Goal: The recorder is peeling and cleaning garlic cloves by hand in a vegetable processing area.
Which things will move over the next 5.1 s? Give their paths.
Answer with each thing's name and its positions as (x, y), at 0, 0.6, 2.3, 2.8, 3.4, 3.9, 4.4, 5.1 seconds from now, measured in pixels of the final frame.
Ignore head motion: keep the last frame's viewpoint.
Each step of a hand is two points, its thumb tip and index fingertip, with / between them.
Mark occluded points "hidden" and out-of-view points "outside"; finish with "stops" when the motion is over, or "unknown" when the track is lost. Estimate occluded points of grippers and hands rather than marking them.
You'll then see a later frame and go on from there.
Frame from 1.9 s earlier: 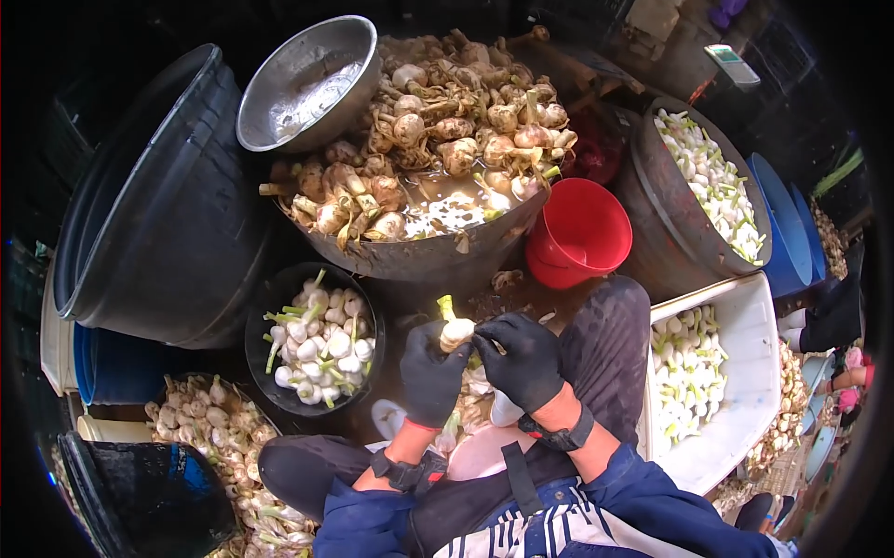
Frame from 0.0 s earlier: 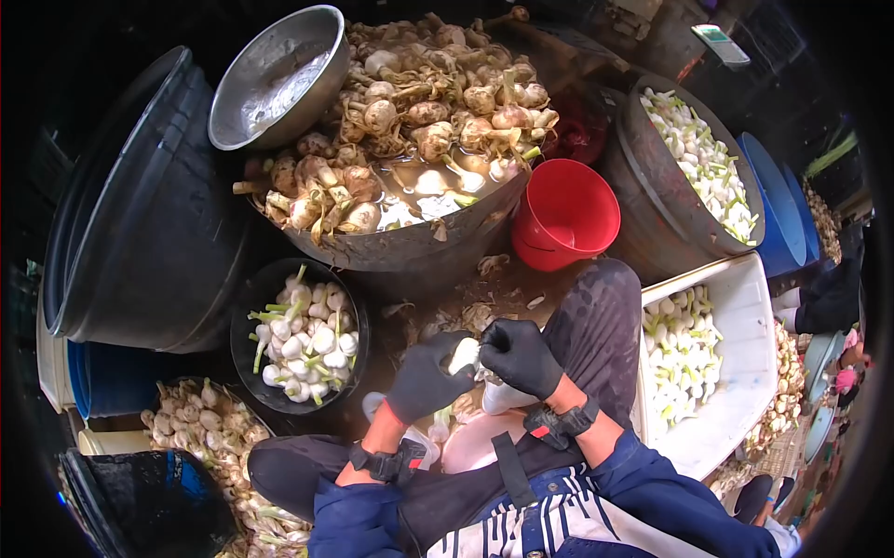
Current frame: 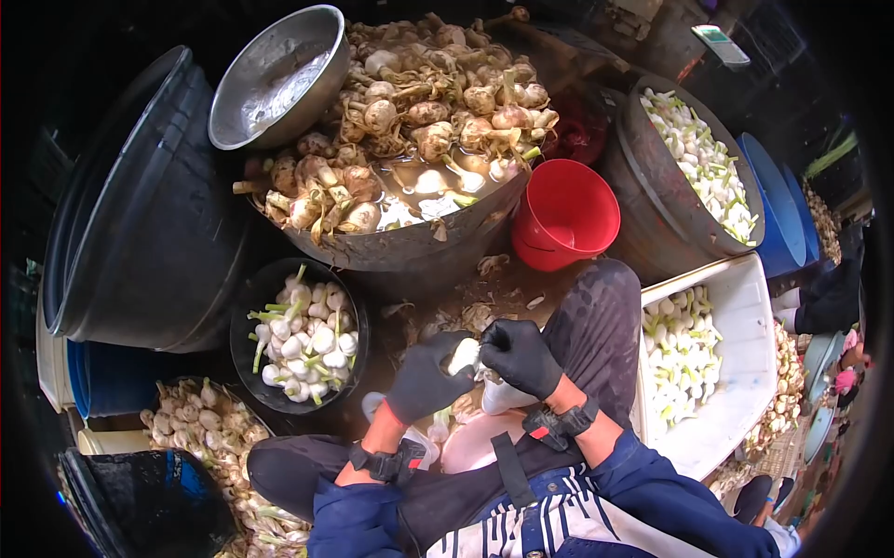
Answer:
garlic bulb with green stem: hidden hidden hidden (428, 197) (432, 314) (440, 322) (430, 322) (429, 341)
left hand: (469, 371)/(466, 336) (472, 370)/(470, 338) (486, 398)/(471, 361) (482, 356)/(476, 339) (440, 330)/(422, 305) (441, 337)/(423, 314) (429, 341)/(410, 318) (431, 352)/(415, 327)
right hand: (482, 354)/(484, 347) (480, 346)/(483, 343) (622, 170)/(621, 157) (444, 203)/(455, 193) (462, 320)/(462, 302) (462, 327)/(468, 325) (457, 333)/(461, 327) (456, 332)/(461, 334)

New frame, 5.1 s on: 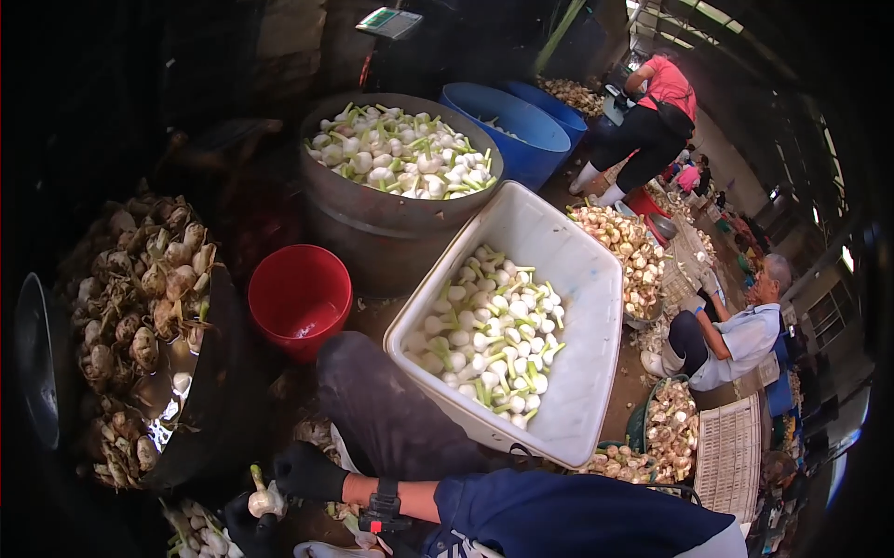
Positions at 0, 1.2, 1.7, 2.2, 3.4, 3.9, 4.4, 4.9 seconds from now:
garlic bulb with green stem: (265, 501) (296, 498) (297, 488) (277, 502) hidden hidden hidden hidden
small garlic bulb with thin stem: hidden hidden hidden hidden (183, 373) (261, 483) (266, 489) (277, 495)
left hand: (268, 512)/(250, 496) (308, 504)/(291, 483) (313, 495)/(288, 482) (271, 497)/(261, 488) (303, 484)/(286, 471) (274, 488)/(254, 475) (279, 488)/(259, 483) (283, 502)/(272, 481)
right hand: (279, 479)/(285, 476) (302, 481)/(295, 478) (304, 479)/(305, 474) (295, 504)/(269, 476) (183, 377)/(171, 357) (271, 480)/(269, 472) (282, 487)/(277, 486) (302, 432)/(297, 422)

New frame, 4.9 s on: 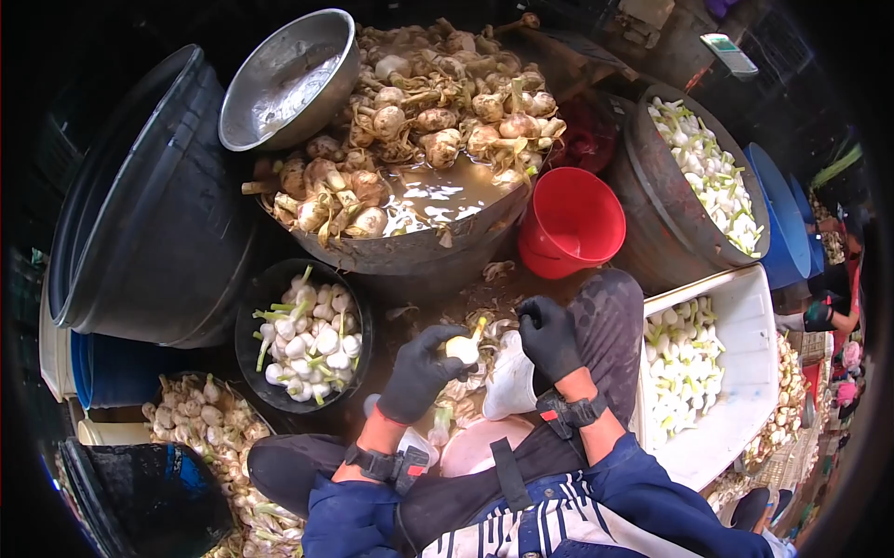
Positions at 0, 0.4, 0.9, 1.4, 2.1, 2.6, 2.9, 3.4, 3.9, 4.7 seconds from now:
yellowish garlic bulb with stem: (508, 179) (508, 179) (508, 179) (508, 179) (519, 175) (447, 324) (432, 324) (440, 332) (442, 342) (462, 363)
left hand: (467, 360)/(465, 336) (468, 358)/(461, 330) (472, 367)/(467, 333) (464, 363)/(463, 333) (368, 314)/(356, 302) (431, 323)/(445, 305) (441, 336)/(424, 311) (443, 344)/(434, 325) (439, 351)/(441, 325) (465, 381)/(462, 340)
right hand: (518, 318)/(520, 308) (483, 355)/(480, 339) (484, 348)/(481, 346) (477, 336)/(478, 335) (526, 170)/(536, 155) (482, 323)/(481, 308) (458, 333)/(460, 316) (464, 341)/(466, 334) (522, 317)/(520, 306) (479, 349)/(482, 344)

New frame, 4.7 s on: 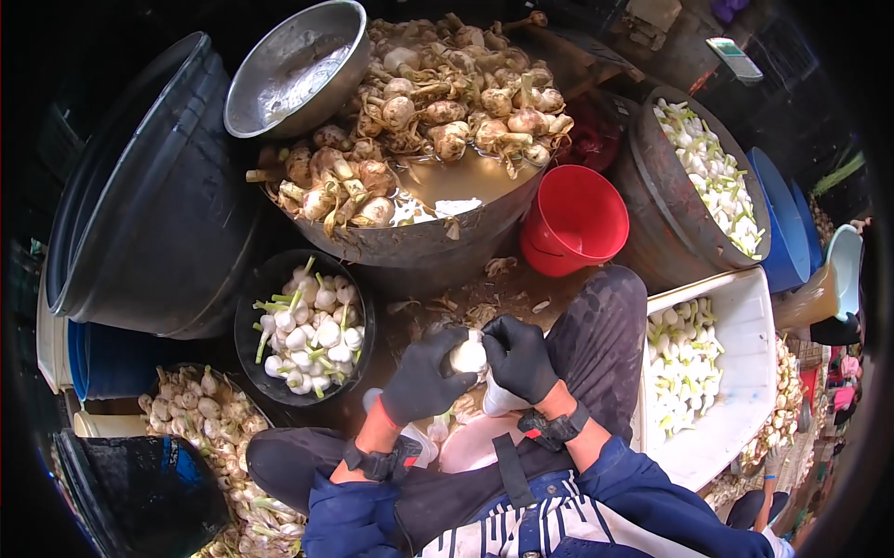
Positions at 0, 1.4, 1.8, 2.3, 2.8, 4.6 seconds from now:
large round garlic bulb: hidden hidden (414, 196) (445, 199) (467, 205) (406, 307)
left hand: (470, 374)/(468, 332) (403, 321)/(389, 314) (408, 321)/(393, 317) (434, 340)/(418, 337) (449, 322)/(441, 291) (413, 321)/(400, 302)
right hand: (485, 342)/(488, 338) (403, 211)/(416, 196) (457, 261)/(468, 266) (444, 207)/(452, 191) (495, 207)/(499, 189) (431, 318)/(431, 288)

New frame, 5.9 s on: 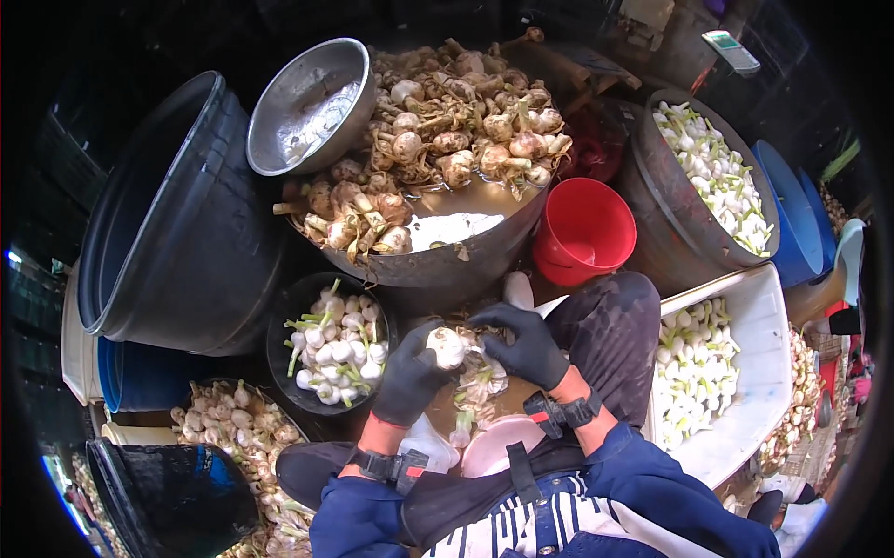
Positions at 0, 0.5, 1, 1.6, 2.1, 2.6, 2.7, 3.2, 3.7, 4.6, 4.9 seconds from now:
large round garlic bulb: (446, 347) (446, 358) (446, 353) (465, 379) hidden hidden hidden hidden hidden hidden hidden
brown-skinned garlic bulb: (494, 160) (494, 160) (494, 160) (494, 160) (494, 160) (486, 213) (457, 290) (426, 322) (444, 337) (452, 350) (463, 365)
left hand: (447, 356)/(442, 324) (453, 375)/(453, 351) (458, 371)/(442, 337) (464, 388)/(466, 363) (342, 341)/(328, 328) (408, 317)/(418, 301) (412, 313)/(434, 296) (436, 338)/(417, 308) (441, 353)/(435, 321) (466, 363)/(456, 328) (473, 381)/(462, 341)
right hand: (484, 336)/(477, 323) (463, 355)/(463, 349) (466, 355)/(467, 349) (468, 347)/(475, 347) (498, 256)/(504, 238) (524, 227)/(518, 208) (499, 289)/(491, 269) (453, 329)/(455, 319) (471, 339)/(476, 337) (473, 351)/(473, 338) (478, 350)/(480, 345)

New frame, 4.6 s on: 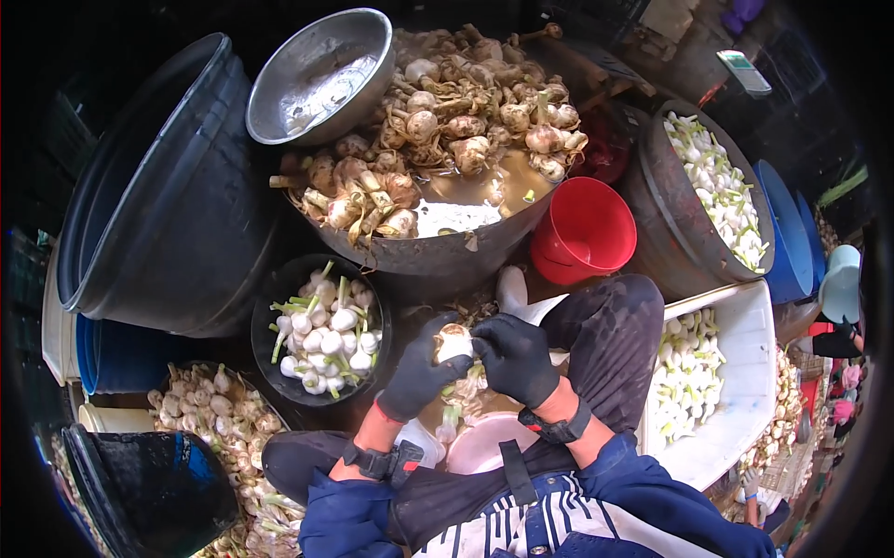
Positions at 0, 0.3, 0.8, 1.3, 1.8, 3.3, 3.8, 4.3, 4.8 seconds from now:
brown-skinned garlic bulb: (453, 345) (461, 360) (453, 351) (451, 350) (502, 308) hidden hidden hidden hidden
garlic bulb with long dry strand: hidden hidden (481, 188) (481, 188) hidden (449, 311) (460, 334) (460, 331) (464, 347)
left hand: (468, 359)/(457, 321) (471, 378)/(461, 335) (468, 362)/(443, 334) (450, 359)/(445, 325) (450, 356)/(451, 336) (454, 328)/(445, 303) (468, 351)/(453, 312) (456, 340)/(456, 305) (468, 361)/(460, 325)
right hand: (475, 346)/(475, 333) (478, 345)/(480, 340) (470, 348)/(474, 344) (482, 325)/(486, 326) (527, 308)/(526, 299) (480, 319)/(482, 293) (506, 304)/(513, 308) (485, 341)/(485, 321) (487, 343)/(489, 338)

